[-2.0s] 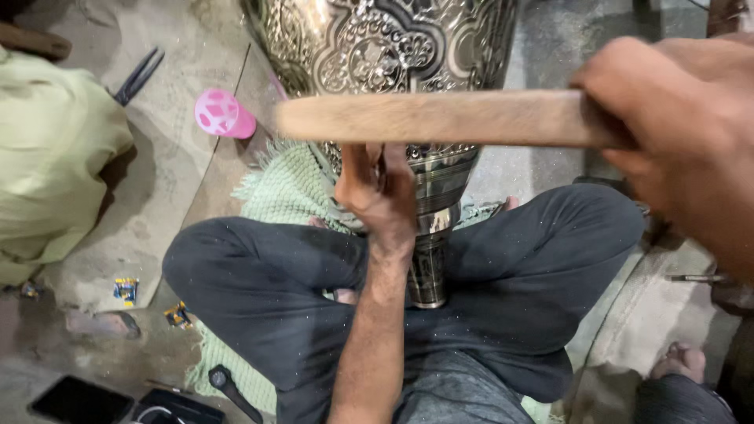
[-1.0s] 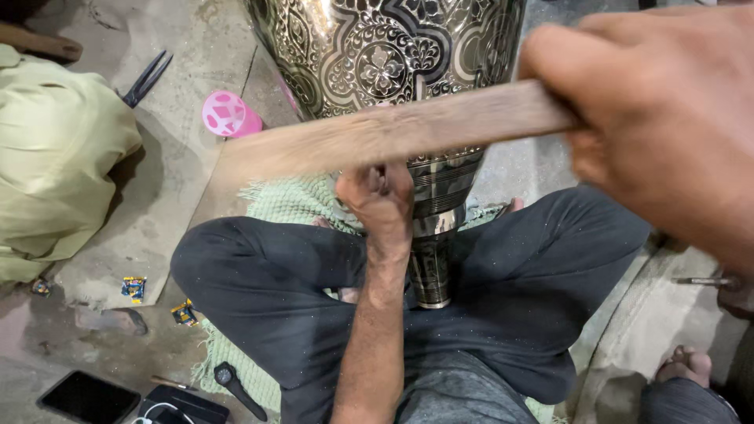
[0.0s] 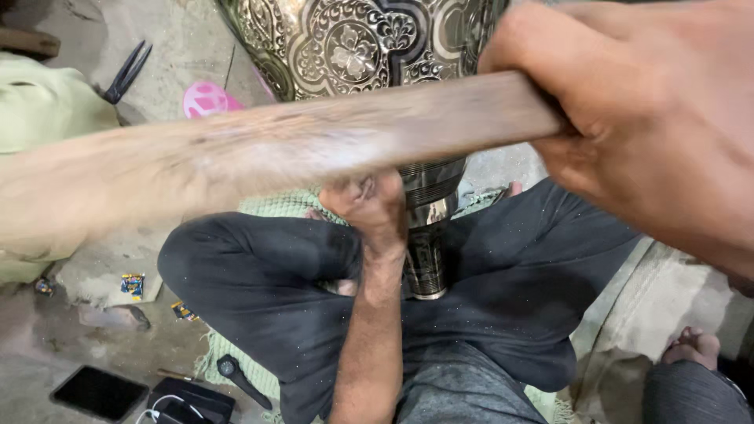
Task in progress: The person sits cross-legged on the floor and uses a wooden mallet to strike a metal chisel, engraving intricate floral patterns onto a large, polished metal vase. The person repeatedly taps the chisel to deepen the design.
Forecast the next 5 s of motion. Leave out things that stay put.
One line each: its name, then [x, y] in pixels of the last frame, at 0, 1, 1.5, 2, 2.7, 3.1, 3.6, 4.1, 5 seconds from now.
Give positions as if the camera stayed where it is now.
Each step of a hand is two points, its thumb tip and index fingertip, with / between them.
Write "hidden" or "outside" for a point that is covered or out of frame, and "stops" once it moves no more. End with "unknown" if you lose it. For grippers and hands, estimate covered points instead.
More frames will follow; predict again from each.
wooden mallet stick: [295, 147] [360, 143] [287, 128] [476, 76] [395, 140] [348, 153] [404, 145] [436, 65] [475, 68]
dark metal chisel: hidden hidden hidden [375, 139] hidden hidden hidden [360, 143] [378, 153]
left hand: [378, 155]/[372, 153] [380, 155]/[354, 139] [373, 140]/[369, 136] [398, 134]/[376, 116] [395, 151]/[367, 122] [392, 152]/[363, 130] [377, 160]/[372, 131] [382, 145]/[368, 130] [400, 140]/[393, 134]
right hand: [540, 102]/[536, 87] [536, 104]/[494, 62] [517, 84]/[488, 28] [565, 94]/[554, 53] [529, 134]/[533, 109] [513, 128]/[526, 104] [543, 111]/[531, 93] [573, 60]/[556, 48] [574, 99]/[573, 63]

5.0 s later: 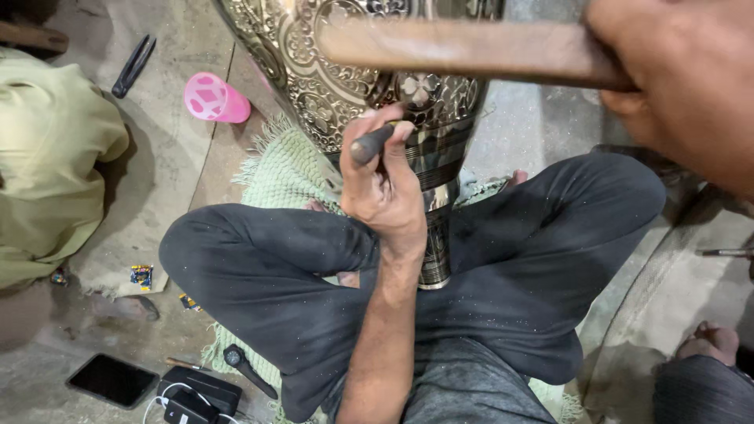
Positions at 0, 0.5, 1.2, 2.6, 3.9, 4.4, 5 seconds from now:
wooden mallet stick: [477, 49] [556, 59] [548, 121] [625, 74] [531, 112] [541, 73] [530, 92]
dark metal chisel: [373, 141] [282, 86] [489, 112] [470, 100] [465, 112] [475, 90] [455, 95]
left hand: [397, 127]/[389, 121] [325, 96]/[280, 64] [429, 118]/[494, 92] [447, 128]/[470, 79] [405, 129]/[481, 91] [442, 119]/[471, 72] [437, 119]/[466, 77]
right hand: [585, 81]/[583, 41] [564, 152]/[587, 75] [548, 205]/[569, 183] [563, 173]/[585, 153] [577, 156]/[588, 139] [573, 159]/[592, 136] [593, 134]/[603, 125]

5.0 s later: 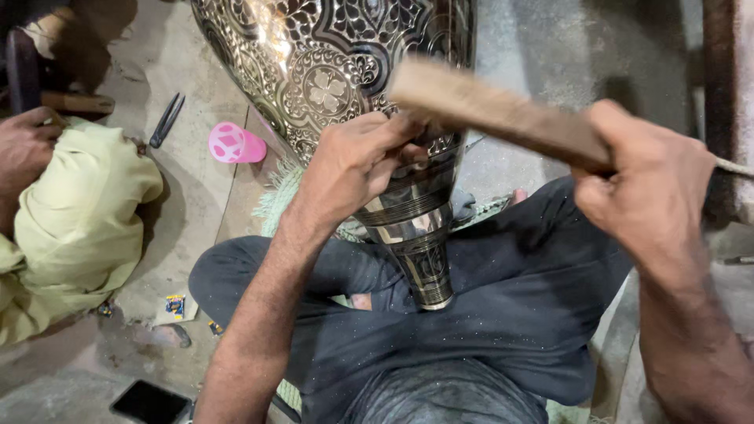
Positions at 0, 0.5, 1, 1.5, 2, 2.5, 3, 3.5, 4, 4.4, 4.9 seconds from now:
wooden mallet stick: [504, 114] [599, 76] [560, 95] [505, 138] [589, 80] [518, 79] [483, 109] [596, 80] [497, 111] [507, 67] [566, 71]
left hand: [415, 149]/[432, 112] [403, 155]/[436, 110] [414, 154]/[432, 112] [415, 152]/[436, 128] [404, 145]/[415, 108] [405, 152]/[418, 112] [410, 141]/[424, 125] [401, 145]/[423, 102] [390, 146]/[428, 114] [413, 140]/[408, 98] [400, 145]/[409, 105]
right hand: [570, 148]/[577, 140] [559, 157]/[571, 142] [550, 150]/[569, 145] [550, 183]/[566, 169] [565, 153]/[566, 120] [552, 132]/[567, 118] [563, 127]/[571, 121] [558, 134]/[569, 126] [557, 154]/[572, 143] [554, 124]/[572, 101] [587, 129]/[594, 105]

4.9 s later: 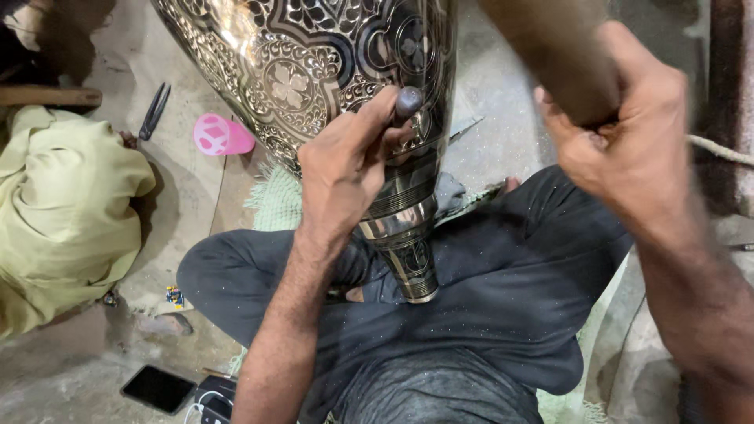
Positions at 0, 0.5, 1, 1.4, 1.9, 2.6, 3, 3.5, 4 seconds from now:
wooden mallet stick: [560, 47] [597, 48] [481, 80] [564, 62] [703, 122] [515, 105] [450, 104] [414, 164] [402, 205]
dark metal chisel: [404, 107] [409, 107] [413, 107] [416, 105] [200, 111] [361, 144] [369, 135] [367, 139] [363, 150]
left hand: [385, 134]/[391, 91] [379, 137]/[399, 89] [376, 136]/[399, 93] [394, 126]/[410, 89] [262, 117]/[221, 97] [381, 141]/[357, 119] [385, 131]/[357, 110] [366, 165]/[358, 130] [367, 150]/[362, 122]
right hand: [583, 111]/[590, 84] [547, 103]/[564, 84] [556, 106]/[563, 94] [560, 135]/[566, 104] [589, 173]/[610, 174] [539, 195]/[560, 164] [550, 146]/[556, 109] [546, 165]/[543, 131] [550, 160]/[546, 118]

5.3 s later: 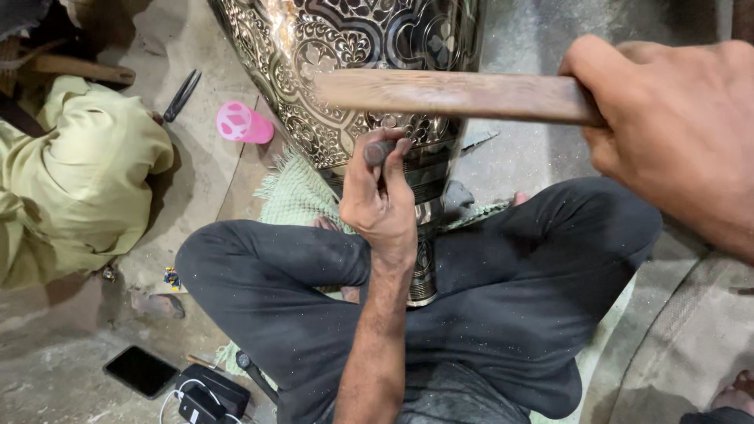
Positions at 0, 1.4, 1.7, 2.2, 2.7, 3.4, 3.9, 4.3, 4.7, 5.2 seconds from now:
wooden mallet stick: [462, 95] [387, 182] [428, 149] [430, 149] [365, 181] [395, 163] [422, 135] [406, 142] [456, 78] [386, 132]
left hand: [393, 156]/[378, 139] [401, 154]/[389, 137] [401, 160]/[387, 133] [396, 163]/[387, 151] [397, 161]/[394, 149] [393, 166]/[393, 150] [394, 161]/[391, 150] [392, 154]/[381, 141] [395, 140]/[384, 114] [400, 146]/[389, 139]
right hand: [584, 118]/[582, 83] [534, 113]/[525, 98] [563, 131]/[553, 109] [583, 123]/[573, 93] [548, 139]/[529, 106] [538, 121]/[523, 101] [547, 127]/[532, 93] [549, 115]/[534, 82] [584, 106]/[581, 69] [563, 115]/[558, 88]

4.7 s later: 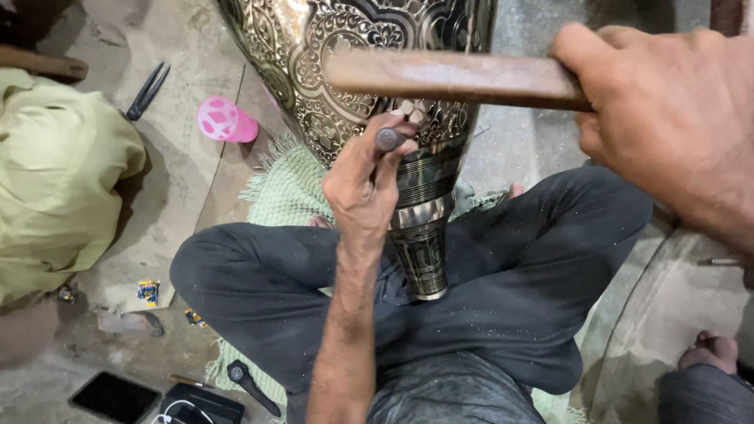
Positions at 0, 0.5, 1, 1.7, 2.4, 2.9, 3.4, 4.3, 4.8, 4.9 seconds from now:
wooden mallet stick: [459, 78] [399, 131] [421, 132] [423, 130] [511, 45] [712, 154] [584, 104] [522, 41] [516, 54] [554, 18]
dark metal chisel: [390, 138] hidden hidden hidden [267, 146] [176, 253] [424, 68] [442, 74] [443, 82] [447, 76]
left hand: [397, 140]/[388, 114] [399, 146]/[389, 139] [393, 157]/[392, 148] [396, 160]/[404, 147] [303, 150]/[271, 135] [208, 250]/[190, 247] [430, 93]/[430, 39] [425, 98]/[439, 51] [430, 94]/[446, 51] [430, 104]/[442, 60]
right hand: [583, 105]/[581, 70] [573, 112]/[573, 87] [567, 100]/[562, 86] [575, 114]/[561, 87] [641, 98]/[660, 68] [586, 219]/[610, 211] [552, 203]/[577, 155] [649, 115]/[611, 30] [639, 100]/[611, 23] [632, 112]/[624, 12]

